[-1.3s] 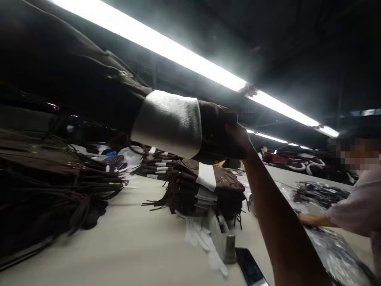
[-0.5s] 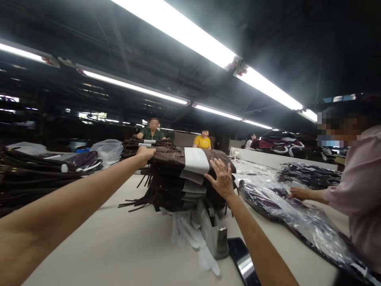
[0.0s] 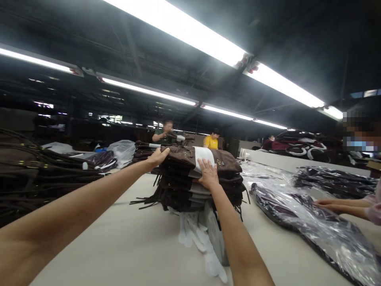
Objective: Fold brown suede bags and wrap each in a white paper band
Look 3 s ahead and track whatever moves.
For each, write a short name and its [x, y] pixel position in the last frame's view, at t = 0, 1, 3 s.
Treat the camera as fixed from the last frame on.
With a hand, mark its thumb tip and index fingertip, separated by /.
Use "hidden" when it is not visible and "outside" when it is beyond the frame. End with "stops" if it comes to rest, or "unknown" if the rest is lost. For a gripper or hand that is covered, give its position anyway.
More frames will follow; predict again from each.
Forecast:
left hand: [169, 150]/[166, 151] outside/[56, 274] [67, 268]/[68, 270]

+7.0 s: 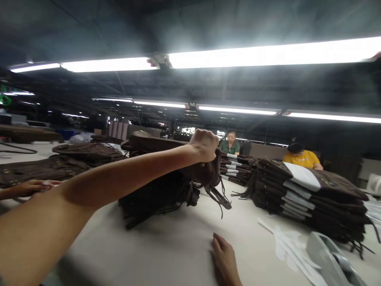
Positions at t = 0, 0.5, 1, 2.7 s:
brown suede bag with buckles: [176, 153] [178, 285] outside outside
left hand: [214, 154]/[211, 147] outside [141, 235]/[137, 239] [147, 242]/[147, 251]
right hand: [213, 238]/[211, 236] [276, 275]/[261, 267] outside outside

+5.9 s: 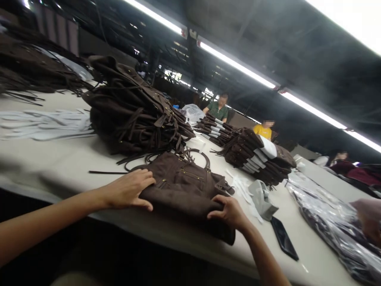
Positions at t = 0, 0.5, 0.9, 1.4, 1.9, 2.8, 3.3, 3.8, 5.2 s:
brown suede bag with buckles: [185, 191] [186, 196] [190, 211] [188, 215] [185, 215] [181, 192] [183, 195] [181, 194] [178, 198]
right hand: [206, 216]/[210, 206] [212, 216]/[212, 207] [229, 223]/[228, 218] [213, 233]/[214, 226] [205, 215]/[212, 219] [215, 215]/[207, 208] [211, 252]/[210, 230] [218, 217]/[220, 229] [234, 212]/[224, 213]

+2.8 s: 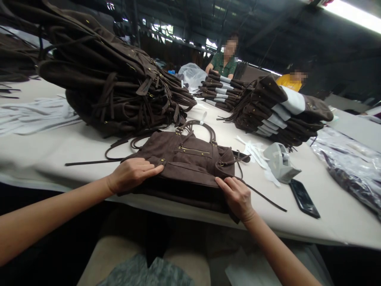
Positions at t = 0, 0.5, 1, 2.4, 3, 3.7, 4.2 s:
brown suede bag with buckles: [182, 168] [184, 171] [181, 171] [178, 176] [168, 181] [189, 182] [174, 183]
left hand: [149, 170]/[162, 171] [150, 191]/[167, 185] [171, 192]/[165, 193] [159, 197]/[171, 187] [213, 174]/[211, 164] [227, 162]/[228, 155] [226, 168]/[227, 160]
right hand: [224, 187]/[215, 181] [222, 221]/[218, 204] [227, 190]/[230, 201] [246, 184]/[234, 185] [231, 201]/[234, 185] [240, 180]/[229, 172] [245, 187]/[233, 177]

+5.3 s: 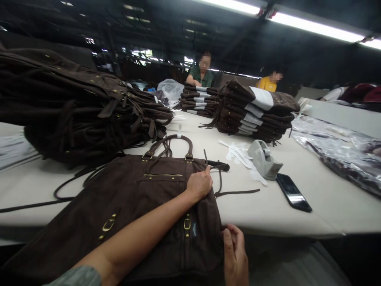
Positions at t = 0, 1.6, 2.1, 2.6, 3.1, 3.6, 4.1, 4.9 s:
brown suede bag with buckles: [134, 222] [147, 223] [173, 182] [164, 190] [157, 186] [164, 184] [163, 180] [163, 174]
left hand: [209, 178]/[209, 167] [38, 247]/[42, 238] [115, 166]/[120, 168] [96, 182]/[105, 190] [92, 180]/[98, 187] [132, 198]/[134, 177] [134, 185]/[138, 186] [143, 202]/[158, 192]

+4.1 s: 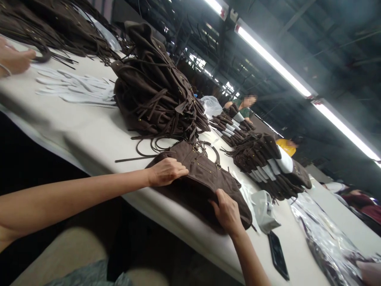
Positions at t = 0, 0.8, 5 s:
brown suede bag with buckles: [199, 183] [186, 174] [207, 208]
left hand: [180, 174]/[182, 177] [170, 189]/[185, 188] unknown
right hand: [213, 199]/[214, 200] [206, 219]/[218, 200] outside

